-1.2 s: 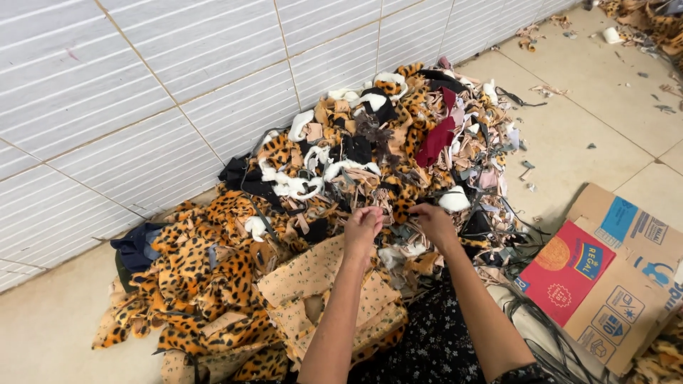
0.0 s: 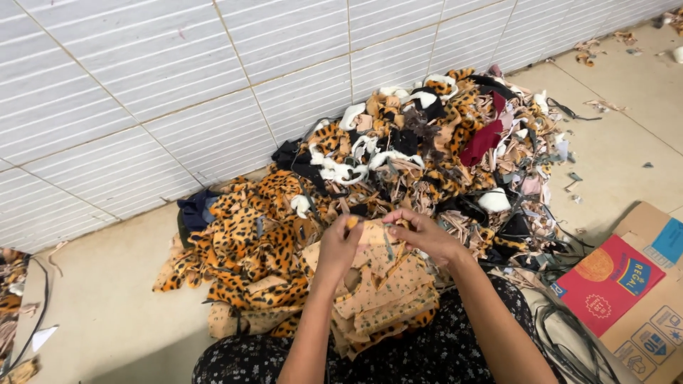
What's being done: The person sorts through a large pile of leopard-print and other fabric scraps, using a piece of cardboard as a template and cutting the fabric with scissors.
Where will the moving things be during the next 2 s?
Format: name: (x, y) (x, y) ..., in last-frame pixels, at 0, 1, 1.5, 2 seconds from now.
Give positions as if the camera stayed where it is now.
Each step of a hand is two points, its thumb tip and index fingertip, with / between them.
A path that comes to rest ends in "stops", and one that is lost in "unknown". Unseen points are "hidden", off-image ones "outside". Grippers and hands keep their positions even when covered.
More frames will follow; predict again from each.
beige-backed leopard-print fabric scrap: (375, 243) (360, 265) (368, 261) (368, 261)
left hand: (365, 223)/(364, 219) (366, 277)/(351, 249) (375, 270)/(360, 243) (424, 212)/(415, 202)
right hand: (390, 230)/(385, 225) (365, 265)/(364, 237) (409, 236)/(404, 220) (414, 214)/(399, 186)

